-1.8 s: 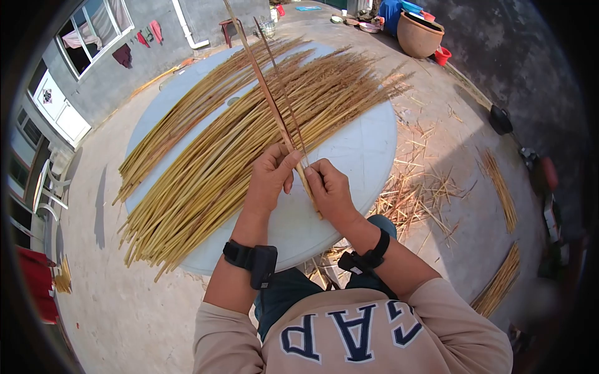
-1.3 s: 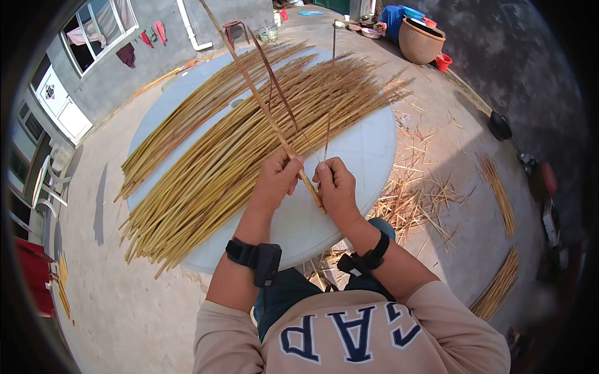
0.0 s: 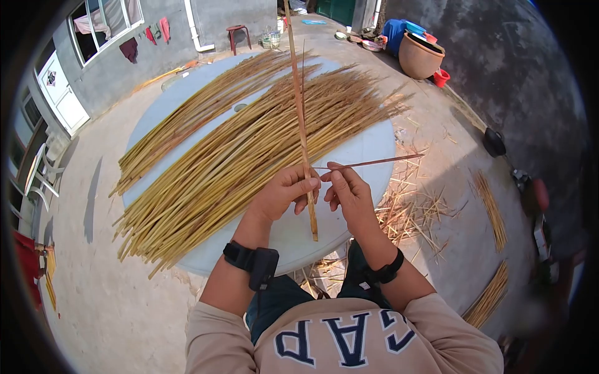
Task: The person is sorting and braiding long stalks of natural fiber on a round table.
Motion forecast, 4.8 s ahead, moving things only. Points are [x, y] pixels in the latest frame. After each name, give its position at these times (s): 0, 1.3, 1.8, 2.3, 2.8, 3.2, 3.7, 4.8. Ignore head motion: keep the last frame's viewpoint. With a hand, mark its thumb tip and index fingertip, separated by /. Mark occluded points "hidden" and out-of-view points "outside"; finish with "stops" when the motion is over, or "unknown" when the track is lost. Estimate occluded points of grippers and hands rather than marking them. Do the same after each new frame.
long yellow stalk with seed head: [299, 105] [308, 115] [281, 116] [257, 109] [271, 108] [276, 96] [272, 103] [257, 101]
reddish-brown husk strips: [374, 162] [322, 116] [362, 117] [441, 153] hidden hidden hidden hidden
left hand: [317, 179]/[317, 186] [324, 179]/[316, 185] [303, 164]/[302, 170] [287, 153]/[289, 160] [296, 160]/[296, 169] [304, 160]/[302, 169] [310, 164]/[303, 170] [286, 153]/[290, 152]
right hand: [332, 174]/[326, 172] [321, 165]/[319, 169] [340, 153]/[336, 167] [445, 149]/[432, 142] [304, 176]/[302, 190] [313, 179]/[310, 185] [313, 178]/[306, 182] [423, 147]/[413, 149]

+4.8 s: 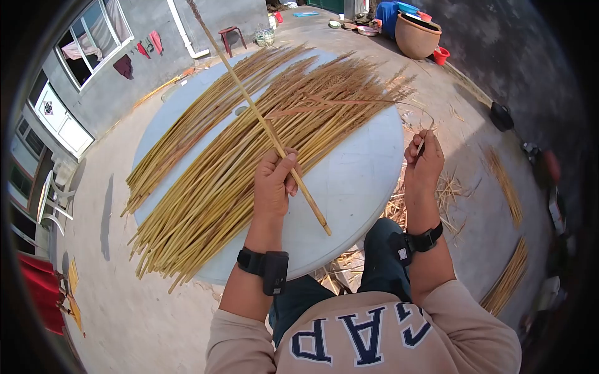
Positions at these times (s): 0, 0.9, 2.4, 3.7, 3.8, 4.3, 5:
long yellow stalk with seed head: [253, 106] [251, 105] [248, 88] [258, 96] [252, 97] [244, 91] [236, 104]
long thin tan husk strip: [384, 102] [407, 159] hidden hidden hidden hidden hidden
pinkish-brown leaf sheath: hidden [300, 107] [303, 129] [328, 112] [330, 113] [411, 121] hidden
left hand: [290, 155]/[293, 154] [296, 156]/[300, 155] [301, 156]/[302, 155] [301, 151]/[306, 157] [297, 150]/[303, 156] [292, 150]/[299, 158] [282, 146]/[292, 152]
right hand: [431, 132]/[422, 136] [378, 150]/[367, 151] [325, 171]/[324, 184] [328, 171]/[328, 183] [328, 170]/[328, 181] [400, 131]/[388, 131] [326, 185]/[324, 190]

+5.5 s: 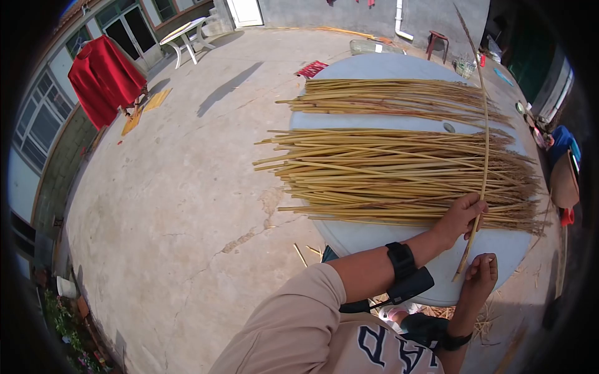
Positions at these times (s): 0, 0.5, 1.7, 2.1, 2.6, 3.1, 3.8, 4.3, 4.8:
long yellow stalk with seed head: [487, 140] [475, 140] [497, 140] [496, 140] [497, 138] [495, 140] [534, 152] [508, 144] [536, 156]
left hand: [483, 201]/[484, 212] [489, 210]/[482, 218] [487, 211]/[481, 218] [489, 217]/[479, 217] [485, 222]/[479, 221] [484, 221]/[477, 218] [492, 221]/[484, 221] [489, 240]/[482, 233] [492, 243]/[486, 240]
right hand: [484, 257]/[480, 259] [494, 256]/[484, 256] [470, 254]/[465, 253] [473, 252]/[466, 253] [475, 252]/[468, 253] [479, 252]/[472, 255] [495, 256]/[486, 258] [484, 254]/[477, 257] [493, 255]/[485, 258]

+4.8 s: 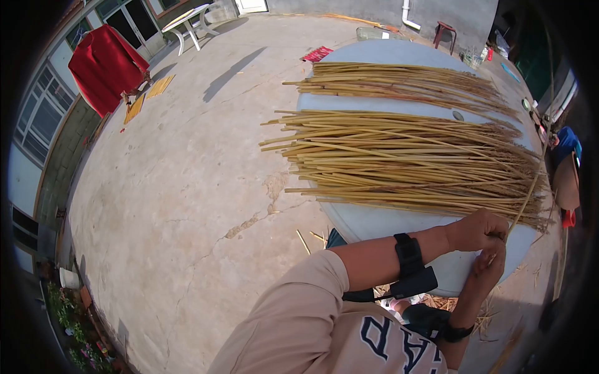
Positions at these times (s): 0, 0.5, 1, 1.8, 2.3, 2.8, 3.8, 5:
long yellow stalk with seed head: [546, 150] [485, 131] [486, 132] [486, 121] [482, 136] [482, 129] [466, 123] [489, 135]
left hand: [502, 234]/[496, 230] [498, 187]/[498, 187] [493, 184]/[492, 195] [493, 187]/[489, 194] [491, 186]/[490, 194] [491, 191]/[492, 194] [481, 172]/[486, 178] [491, 181]/[491, 183]
right hand: [500, 247]/[493, 250] [478, 243]/[472, 247] [484, 245]/[471, 251] [473, 245]/[464, 250] [479, 246]/[467, 252] [483, 244]/[473, 255] [532, 275]/[537, 270] [500, 240]/[479, 242]

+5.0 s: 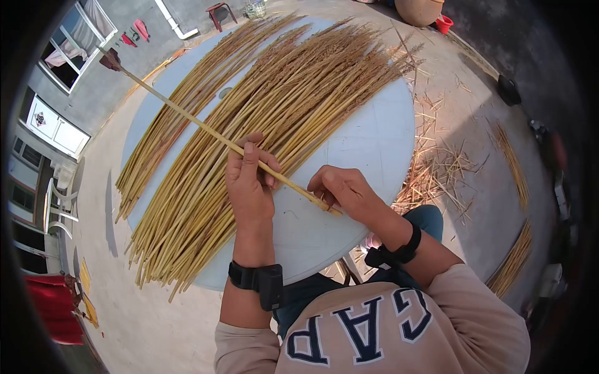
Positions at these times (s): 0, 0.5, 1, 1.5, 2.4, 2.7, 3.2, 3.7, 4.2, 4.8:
long yellow stalk with seed head: [195, 120] [192, 110] [205, 116] [202, 109] [182, 134] [179, 134] [192, 118] [198, 109] [195, 109] [178, 142]
left hand: [247, 143]/[259, 136] [259, 144]/[269, 128] [259, 147]/[263, 134] [262, 151]/[262, 133] [245, 148]/[247, 134] [235, 148]/[234, 135] [272, 149]/[265, 141] [273, 152]/[264, 139] [275, 158]/[266, 138] [250, 155]/[245, 136]
right hand: [329, 168]/[315, 190] [309, 198]/[315, 193] [315, 184]/[317, 193] [326, 167]/[329, 183] [345, 156]/[333, 144] [312, 185]/[307, 184] [314, 185]/[310, 187] [317, 182]/[319, 193] [325, 172]/[324, 181] [446, 109]/[426, 101]

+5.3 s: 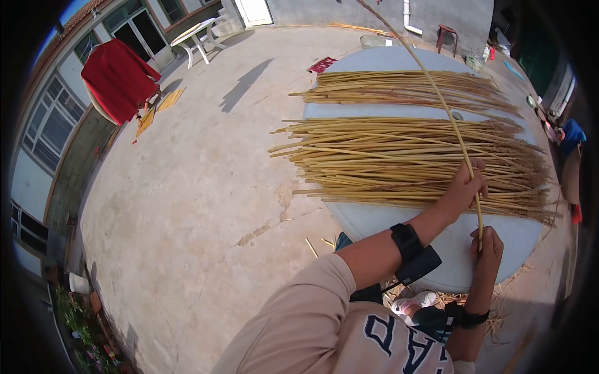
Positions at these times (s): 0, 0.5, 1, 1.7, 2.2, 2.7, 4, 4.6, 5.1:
long yellow stalk with seed head: [451, 117] [472, 117] [479, 115] [476, 115] [482, 115] [505, 117] [530, 126] [522, 154] [506, 124]
left hand: [479, 179]/[482, 165] [493, 195]/[491, 179] [490, 199]/[493, 188] [487, 198]/[490, 187] [488, 203]/[493, 187] [489, 218]/[496, 196] [491, 220]/[502, 192] [495, 222]/[506, 196] [496, 202]/[497, 176]
right hand: [489, 225]/[475, 237] [491, 227]/[483, 234] [490, 227]/[483, 236] [484, 228]/[478, 233] [481, 231]/[476, 239] [487, 229]/[482, 234] [484, 234]/[479, 232] [481, 234]/[478, 231] [530, 242]/[527, 235]

